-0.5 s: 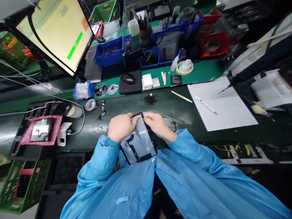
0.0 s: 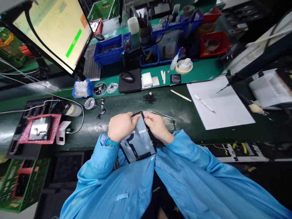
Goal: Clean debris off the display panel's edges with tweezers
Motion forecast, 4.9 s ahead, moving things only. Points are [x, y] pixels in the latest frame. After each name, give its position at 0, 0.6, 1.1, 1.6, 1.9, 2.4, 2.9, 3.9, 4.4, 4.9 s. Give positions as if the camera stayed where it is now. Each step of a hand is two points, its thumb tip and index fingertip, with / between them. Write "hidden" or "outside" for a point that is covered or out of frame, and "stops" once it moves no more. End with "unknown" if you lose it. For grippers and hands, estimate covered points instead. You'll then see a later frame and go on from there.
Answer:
right hand: [144, 120]/[137, 118] [143, 118]/[137, 118] [144, 120]/[137, 119] [144, 119]/[138, 118] [144, 119]/[138, 119] [146, 120]/[139, 119] [145, 120]/[138, 119] [145, 120]/[139, 120] [145, 120]/[139, 119] [147, 117]/[143, 115]

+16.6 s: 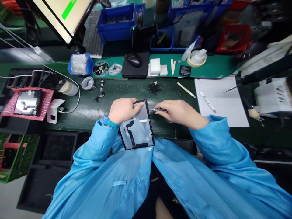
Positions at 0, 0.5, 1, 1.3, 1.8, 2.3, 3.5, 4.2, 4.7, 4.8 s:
display panel with black flex cable: [136, 125] [136, 126] [136, 125] [136, 125] [135, 126] [136, 123] [127, 131] [128, 126] [127, 120] [127, 119]
metal tweezers: [161, 110] [161, 110] [161, 111] [163, 106] [164, 96] [162, 91] hidden [181, 106] stops
left hand: [144, 103]/[133, 109] [144, 103]/[133, 109] [144, 103]/[133, 108] [143, 103]/[132, 108] [139, 102]/[129, 108] [141, 100]/[131, 106] [131, 95]/[123, 106] [128, 93]/[122, 104] [125, 89]/[118, 101] [124, 88]/[117, 101]
right hand: [157, 112]/[154, 109] [156, 111]/[156, 111] [157, 112]/[156, 112] [158, 108]/[154, 105] [158, 94]/[154, 97] [159, 89]/[155, 92] [168, 98]/[168, 101] [157, 121]/[156, 127] [150, 139]/[148, 139] [149, 139]/[148, 139]

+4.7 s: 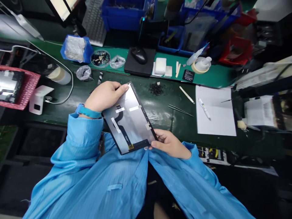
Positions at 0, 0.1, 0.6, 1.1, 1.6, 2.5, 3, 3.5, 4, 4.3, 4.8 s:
display panel with black flex cable: [129, 120] [129, 119] [132, 117] [132, 115] [133, 112] [140, 125] [140, 122] [140, 120] [136, 118] [133, 118] [139, 117]
left hand: [130, 85]/[120, 98] [129, 84]/[119, 98] [124, 85]/[119, 94] [102, 84]/[97, 70] [110, 114]/[119, 114] [130, 129]/[129, 124] [131, 127]/[127, 126] [132, 125]/[127, 124] [131, 125]/[126, 123] [129, 125]/[125, 124] [131, 124]/[125, 123]
right hand: [152, 143]/[148, 142] [151, 143]/[148, 142] [154, 137]/[148, 134] [155, 137]/[151, 135] [156, 136]/[152, 137] [163, 122]/[160, 125] [162, 127]/[158, 131] [162, 130]/[158, 134] [178, 129]/[167, 133] [165, 124]/[157, 121] [163, 131]/[157, 130]

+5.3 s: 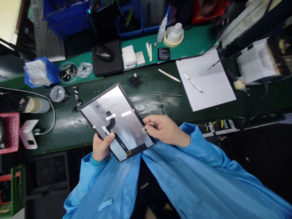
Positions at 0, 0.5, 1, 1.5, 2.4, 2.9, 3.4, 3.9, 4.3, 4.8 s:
right hand: [145, 130]/[141, 130] [148, 130]/[142, 129] [148, 135]/[136, 125] [148, 132]/[136, 126] [152, 128]/[153, 132] [152, 128]/[154, 131] [152, 127]/[145, 131] [152, 128]/[151, 132] [152, 128]/[154, 132] [153, 127]/[151, 133]

